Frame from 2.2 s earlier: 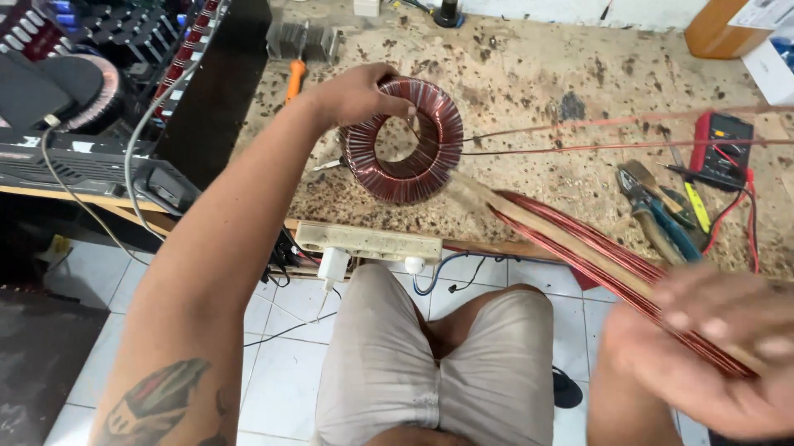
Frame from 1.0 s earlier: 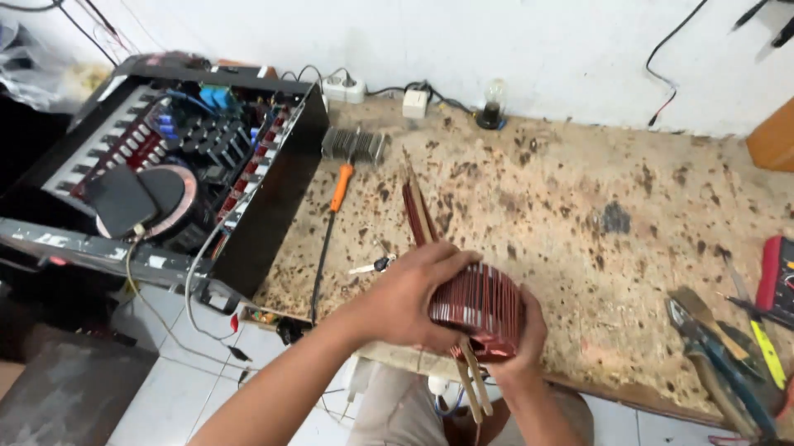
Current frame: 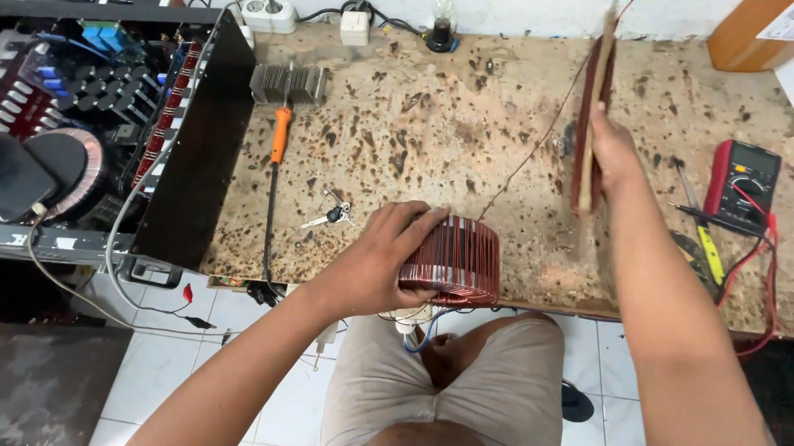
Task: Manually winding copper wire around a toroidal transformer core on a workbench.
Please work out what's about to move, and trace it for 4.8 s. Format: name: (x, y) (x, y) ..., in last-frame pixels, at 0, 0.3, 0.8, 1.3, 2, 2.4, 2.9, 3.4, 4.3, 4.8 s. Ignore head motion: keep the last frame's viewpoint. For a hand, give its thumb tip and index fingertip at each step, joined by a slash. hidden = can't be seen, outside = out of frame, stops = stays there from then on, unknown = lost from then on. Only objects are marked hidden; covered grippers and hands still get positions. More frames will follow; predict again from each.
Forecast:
copper-wound toroidal transformer core: (449, 260) (452, 262) (449, 267) (449, 268) (430, 272) (432, 263) (435, 260) (436, 267) (427, 266) (440, 267)
wooden shuttle loaded with copper wire: (594, 126) (576, 164) (427, 213) stops
loose strand of copper wire: (540, 142) (540, 142) (557, 106) (512, 177) (461, 150) (447, 169) hidden hidden (495, 209) (412, 284)
left hand: (430, 298)/(445, 211) (438, 296)/(447, 212) (434, 296)/(430, 205) (444, 293)/(437, 200) (428, 230)/(439, 224) (421, 233)/(437, 215) (426, 292)/(427, 193) (436, 300)/(432, 218) stops
right hand: (580, 110)/(578, 120) (555, 167)/(552, 182) (574, 61)/(549, 74) (473, 209)/(473, 206) (461, 91)/(454, 93) (439, 87)/(432, 92) unknown

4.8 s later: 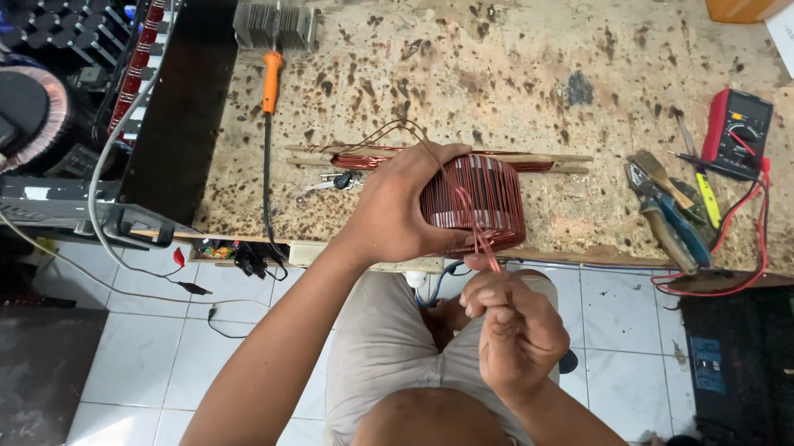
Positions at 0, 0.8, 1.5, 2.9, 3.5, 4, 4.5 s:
copper-wound toroidal transformer core: (470, 203) (476, 201) (477, 200) (458, 176) (464, 178) (460, 174) (464, 179)
wooden shuttle loaded with copper wire: (439, 160) (439, 160) (439, 160) outside outside (703, 439) (595, 16)
loose strand of copper wire: (465, 204) (417, 247) (459, 343) stops
left hand: (470, 239)/(464, 147) (462, 241)/(478, 140) (471, 242)/(462, 142) (481, 161)/(460, 93) (489, 153)/(465, 89) (481, 158)/(465, 86) (469, 179)/(462, 98)
right hand: (500, 315)/(483, 302) (431, 299)/(422, 297) (528, 293)/(517, 272) outside unknown

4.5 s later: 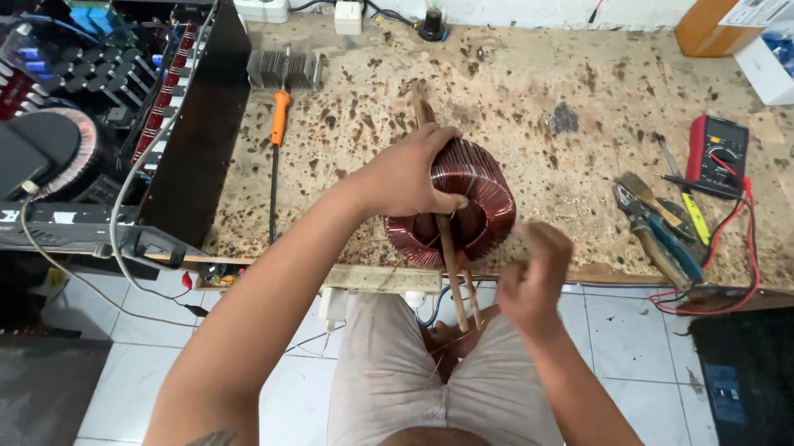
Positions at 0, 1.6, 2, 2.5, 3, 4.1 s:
copper-wound toroidal transformer core: (455, 204) (457, 217) (457, 215) (460, 208) (460, 205) (444, 272)
loose strand of copper wire: (447, 347) (506, 91) (468, 104) (437, 83) (423, 62) (468, 108)
left hand: (459, 204)/(451, 132) (447, 253)/(441, 170) (441, 255)/(435, 168) (458, 243)/(443, 166) (451, 243)/(439, 166) (428, 294)/(442, 292)
right hand: (518, 250)/(521, 219) (591, 10)/(529, 35) (472, 144)/(467, 145) (429, 76)/(426, 78) (420, 72)/(409, 87) (454, 220)/(443, 207)

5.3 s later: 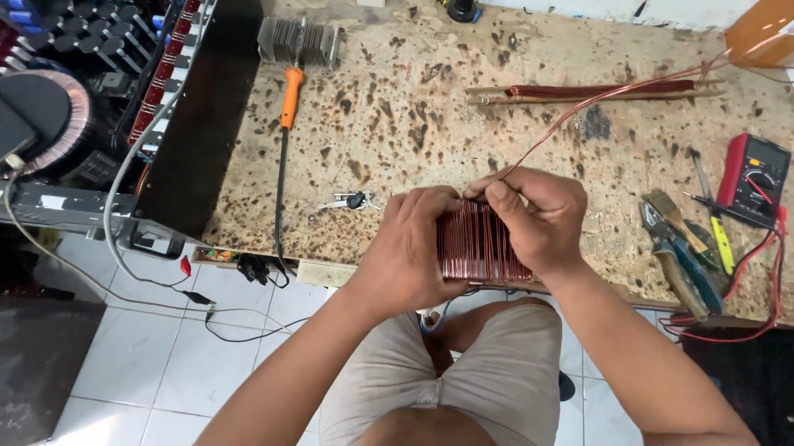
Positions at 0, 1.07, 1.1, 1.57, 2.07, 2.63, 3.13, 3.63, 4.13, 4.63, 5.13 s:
copper-wound toroidal transformer core: (478, 242) (486, 222) (486, 221) (490, 220) (492, 221) (493, 221) (475, 213) (459, 204) (451, 199) (465, 199) (476, 213)
wooden shuttle loaded with copper wire: (595, 90) (595, 90) (595, 90) (595, 90) (595, 90) (597, 121) (623, 88) (716, 124) (758, 300) (520, 351) (454, 239)
loose strand of copper wire: (552, 130) (556, 342) (555, 345) (542, 338) (549, 315) (538, 318) stops
left hand: (473, 276)/(455, 204) (477, 258)/(473, 171) (480, 259)/(473, 171) (464, 257)/(484, 172) (481, 267)/(479, 175) (486, 263)/(478, 169) (472, 248)/(462, 154) (477, 207)/(450, 121) (472, 191)/(442, 114) (482, 203)/(449, 119) (470, 247)/(469, 152)
right hand: (479, 171)/(467, 177) (510, 335)/(479, 324) (510, 338)/(478, 327) (478, 321)/(457, 306) (468, 306)/(446, 297) (743, 138)/(741, 147) (728, 42)/(733, 55) outside (774, 347)/(701, 319) (533, 376)/(501, 369) (483, 151)/(464, 173)

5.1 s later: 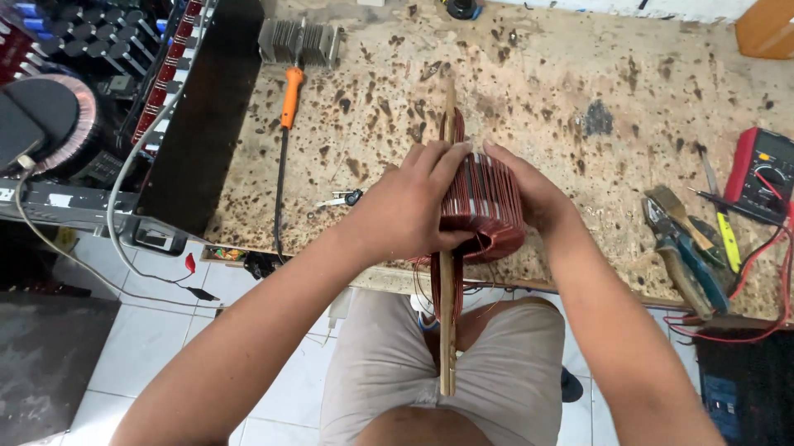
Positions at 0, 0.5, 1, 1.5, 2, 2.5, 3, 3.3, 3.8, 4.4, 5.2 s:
copper-wound toroidal transformer core: (471, 207) (468, 211) (468, 208) (471, 207) (471, 207) (451, 272) (445, 283) (448, 269) (460, 205) (467, 201) (476, 197)
wooden shuttle loaded with copper wire: (449, 233) (545, 116) (508, 79) stops
loose strand of copper wire: (419, 291) (455, 210) (495, 118) (463, 111) (440, 80) (492, 144) (500, 163) (501, 150) (467, 76) (540, 262) (528, 220)
left hand: (466, 241)/(463, 147) (457, 247)/(457, 157) (455, 243)/(460, 150) (460, 242)/(468, 152) (455, 244)/(462, 148) (432, 290)/(467, 267) (456, 315)/(455, 315) (415, 273)/(457, 264) (451, 238)/(429, 126) (460, 242)/(442, 129) (471, 246)/(469, 150)
right hand: (478, 146)/(461, 168) (560, 94)/(578, 100) (480, 161)/(476, 174) (462, 59)/(457, 45) (456, 108)/(451, 129) (473, 213)/(465, 209) (472, 248)/(466, 236) (483, 218)/(468, 209) (460, 141)/(452, 160) (488, 276)/(469, 268) (453, 274)/(443, 266)

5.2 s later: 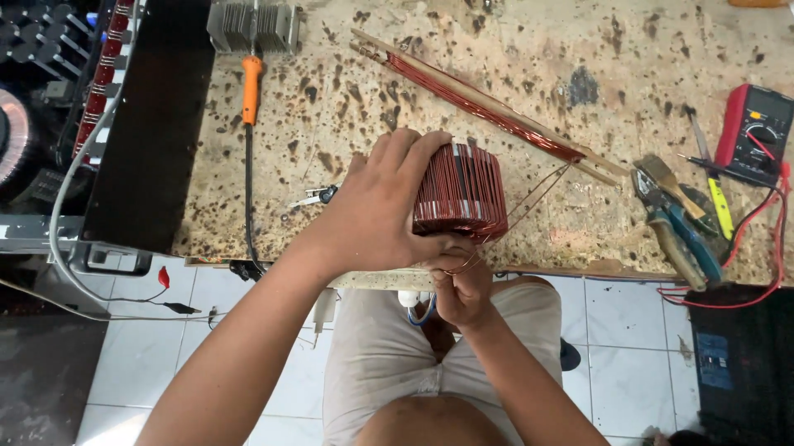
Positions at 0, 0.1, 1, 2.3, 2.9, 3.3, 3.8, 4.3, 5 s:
copper-wound toroidal transformer core: (455, 192) (457, 194) (410, 199) (410, 178) (419, 191) (430, 211) (417, 205) (427, 207) (452, 208)
wooden shuttle loaded with copper wire: (488, 108) (488, 108) (475, 107) (496, 326) (398, 200) (413, 219) (524, 76) (523, 55) (523, 55)
loose strand of copper wire: (509, 223) (511, 218) (441, 356) (441, 356) (441, 356) (441, 356) (441, 356) (503, 58) (440, 94)
left hand: (454, 245)/(444, 141) (462, 245)/(442, 148) (391, 239)/(362, 146) (407, 194)/(367, 114) (403, 235)/(383, 132) (409, 255)/(415, 146) (398, 246)/(384, 144) (414, 247)/(397, 150) (447, 247)/(445, 155)
right hand: (440, 271)/(429, 263) (437, 270)/(425, 265) (518, 159)/(535, 131) (539, 427)/(537, 393) (469, 153)/(436, 148) (432, 117)/(413, 139) (541, 60)/(540, 72) outside (451, 50)/(443, 51)

